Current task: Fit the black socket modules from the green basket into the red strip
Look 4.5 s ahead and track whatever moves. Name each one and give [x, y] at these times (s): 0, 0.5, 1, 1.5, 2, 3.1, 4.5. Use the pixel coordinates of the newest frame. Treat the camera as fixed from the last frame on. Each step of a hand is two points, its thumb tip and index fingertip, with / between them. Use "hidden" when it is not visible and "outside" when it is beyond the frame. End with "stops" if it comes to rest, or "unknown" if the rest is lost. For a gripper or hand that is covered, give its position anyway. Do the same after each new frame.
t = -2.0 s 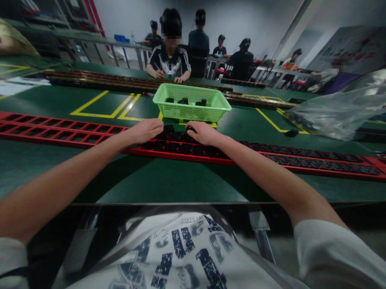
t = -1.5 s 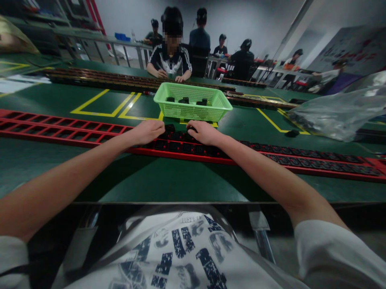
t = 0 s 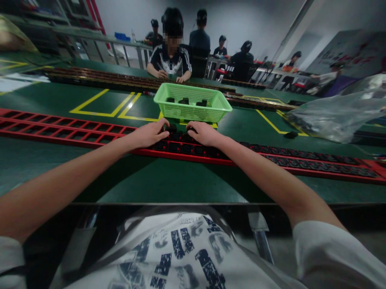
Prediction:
black socket module: [166, 128] [168, 129] [163, 129] [163, 127] [161, 129] [162, 131] [161, 134]
left hand: [169, 132]/[169, 127] [170, 132]/[176, 128] [169, 131]/[165, 132] [167, 130]/[169, 123] [163, 134]/[162, 126] [173, 130]/[166, 135] [162, 133]/[159, 137]

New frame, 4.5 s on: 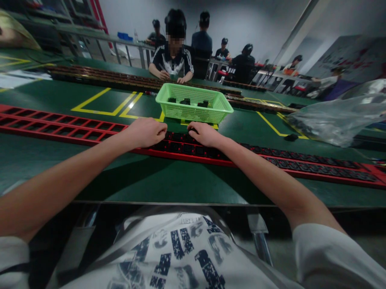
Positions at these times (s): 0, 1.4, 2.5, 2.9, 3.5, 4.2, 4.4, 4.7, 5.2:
left hand: [163, 133]/[160, 137] [165, 137]/[171, 133] [158, 134]/[171, 132] [157, 135]/[171, 133] [157, 136]/[173, 136] [159, 138]/[173, 136] [167, 139]/[174, 136] [172, 137]/[176, 135] [169, 129]/[164, 135]

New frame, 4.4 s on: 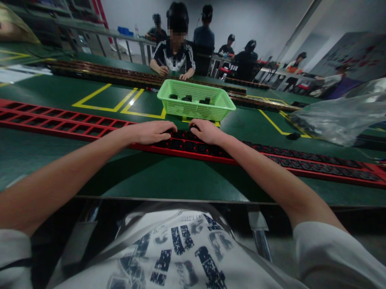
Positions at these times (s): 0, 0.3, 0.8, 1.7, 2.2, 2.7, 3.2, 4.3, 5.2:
black socket module: [194, 127] [193, 126] [194, 127] [194, 127] [194, 127] [193, 126] [183, 125] [183, 119] [180, 126]
left hand: [169, 136]/[176, 133] [173, 135]/[178, 132] [171, 126]/[166, 132] [171, 126]/[167, 129] [173, 126]/[173, 126] [174, 127]/[174, 125] [173, 129]/[180, 118] [173, 129]/[177, 129] [174, 129]/[177, 119]
right hand: [192, 129]/[188, 128] [191, 129]/[187, 128] [191, 129]/[188, 128] [191, 129]/[188, 129] [192, 129]/[188, 129] [191, 131]/[187, 124] [196, 131]/[184, 124] [185, 129]/[182, 124] [189, 120]/[189, 123]

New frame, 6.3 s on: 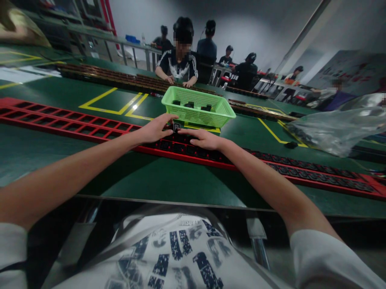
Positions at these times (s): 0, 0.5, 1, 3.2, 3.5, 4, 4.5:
green plastic basket: [198, 108] [198, 108] [198, 108] [198, 107] [199, 107] [202, 104] [204, 100]
black socket module: [176, 127] [171, 126] [151, 128] [152, 133] [156, 134] hidden hidden
left hand: [172, 132]/[177, 121] [170, 127]/[175, 124] [153, 122]/[154, 128] [156, 123]/[155, 127] [159, 122]/[164, 107] [163, 123]/[169, 119] [163, 125]/[166, 127]
right hand: [190, 143]/[177, 133] [190, 141]/[179, 135] [189, 141]/[180, 139] [200, 128]/[200, 113] [201, 124]/[203, 111] [199, 127]/[197, 129] [196, 133]/[194, 138]

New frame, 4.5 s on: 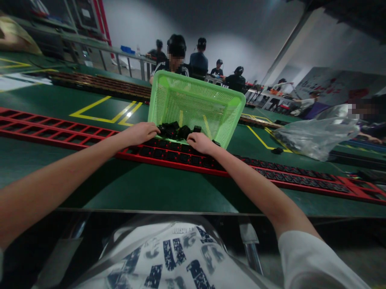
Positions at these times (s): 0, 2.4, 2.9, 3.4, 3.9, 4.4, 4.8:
long red slotted strip: [188, 157] [230, 173] stops
black socket module: hidden hidden hidden [178, 139] [177, 141] [184, 148] [185, 151]
right hand: [189, 140]/[188, 145] [214, 188]/[207, 158] [210, 149]/[206, 143] [193, 147]/[188, 142] [191, 150]/[185, 148] [191, 150]/[186, 144] [190, 152]/[185, 150]

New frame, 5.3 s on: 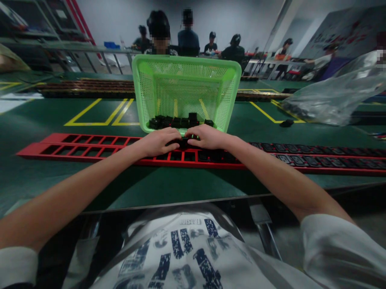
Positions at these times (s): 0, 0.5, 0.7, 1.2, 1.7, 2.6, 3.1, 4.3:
black socket module: hidden [162, 125] [162, 125] [160, 126] [168, 129] [170, 139] [170, 137] [171, 142]
left hand: [178, 146]/[181, 143] [167, 130]/[167, 121] [164, 131]/[164, 121] [160, 131]/[162, 121] [170, 132]/[173, 125] [167, 142]/[176, 138] [174, 138]/[177, 136] [170, 136]/[177, 140]

